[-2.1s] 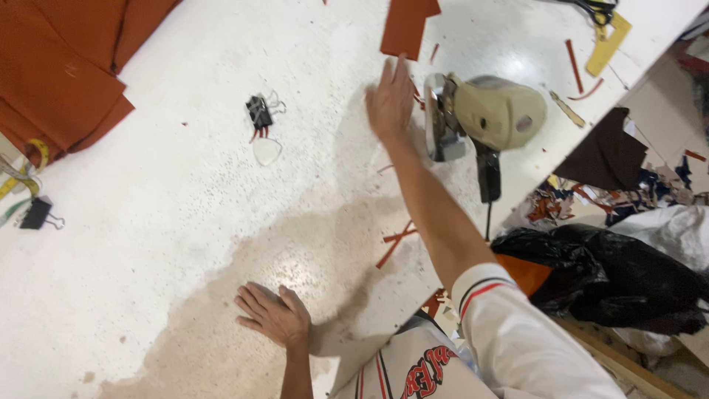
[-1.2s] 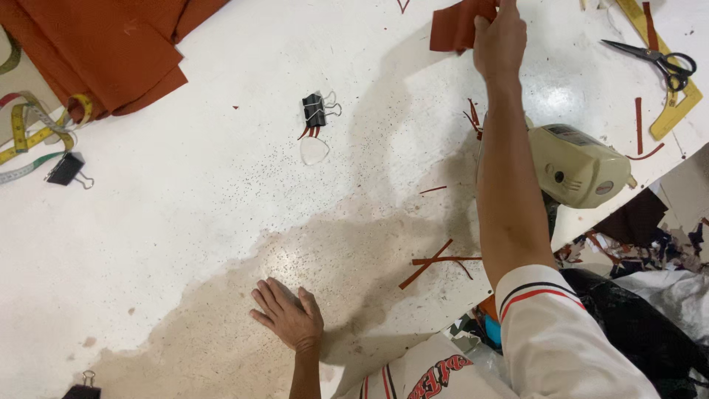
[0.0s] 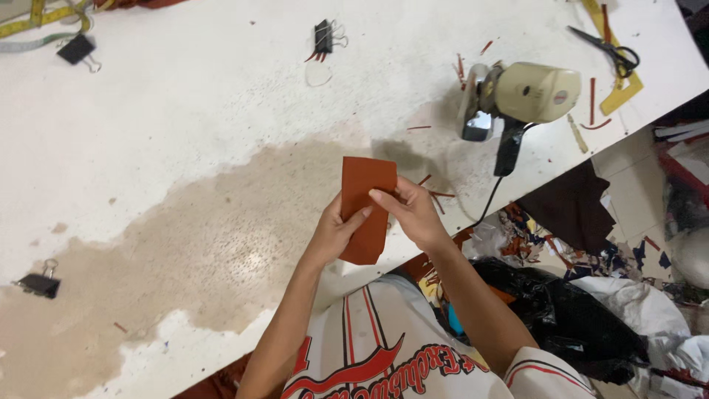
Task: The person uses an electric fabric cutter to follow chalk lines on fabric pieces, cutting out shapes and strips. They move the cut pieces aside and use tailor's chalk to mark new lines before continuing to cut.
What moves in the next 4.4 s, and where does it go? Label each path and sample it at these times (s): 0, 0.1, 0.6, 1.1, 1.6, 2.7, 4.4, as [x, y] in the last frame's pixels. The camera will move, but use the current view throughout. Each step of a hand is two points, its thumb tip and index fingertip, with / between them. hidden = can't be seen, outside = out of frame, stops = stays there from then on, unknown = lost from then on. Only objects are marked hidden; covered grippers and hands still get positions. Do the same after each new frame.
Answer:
small rust-orange cut fabric stack: [366, 208] [390, 197] [355, 211] [27, 397] outside hidden hidden
beige electric fabric cutter: [525, 95] [525, 95] [525, 95] [525, 95] [525, 95] [525, 95] [505, 307]
black binder clip: [40, 285] [40, 285] [40, 285] [40, 285] [40, 285] [54, 281] hidden
small cluster of rust-orange fabric scraps: [460, 71] [460, 71] [460, 71] [460, 71] [460, 71] [460, 71] [467, 97]
left hand: [368, 205]/[366, 181] [387, 200]/[380, 171] [353, 212]/[345, 194] [32, 383]/[24, 384] outside [77, 277]/[37, 279] [459, 108]/[450, 67]
right hand: [379, 193]/[372, 179] [398, 177]/[390, 167] [354, 167]/[346, 168] [223, 254]/[233, 248] [168, 265]/[188, 255] [446, 177]/[494, 183] [473, 320]/[481, 322]

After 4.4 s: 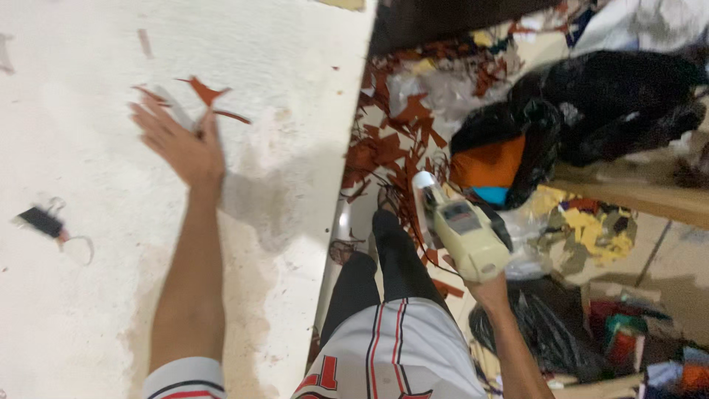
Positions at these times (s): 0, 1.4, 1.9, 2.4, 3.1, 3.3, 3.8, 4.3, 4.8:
beige electric fabric cutter: [465, 235] [295, 143] [295, 142] hidden hidden hidden hidden hidden hidden
black binder clip: hidden hidden hidden hidden [174, 358] [174, 358] [170, 345] [204, 169] [192, 173]
small cluster of rust-orange fabric scraps: [204, 98] hidden hidden [186, 52] hidden hidden hidden hidden hidden
right hand: [451, 267]/[464, 256] [314, 145]/[315, 146] [314, 146]/[312, 134] [381, 183]/[387, 173] [414, 265]/[430, 253] [412, 266]/[421, 261] [369, 195]/[377, 185] [289, 11]/outside [166, 142]/[158, 116]

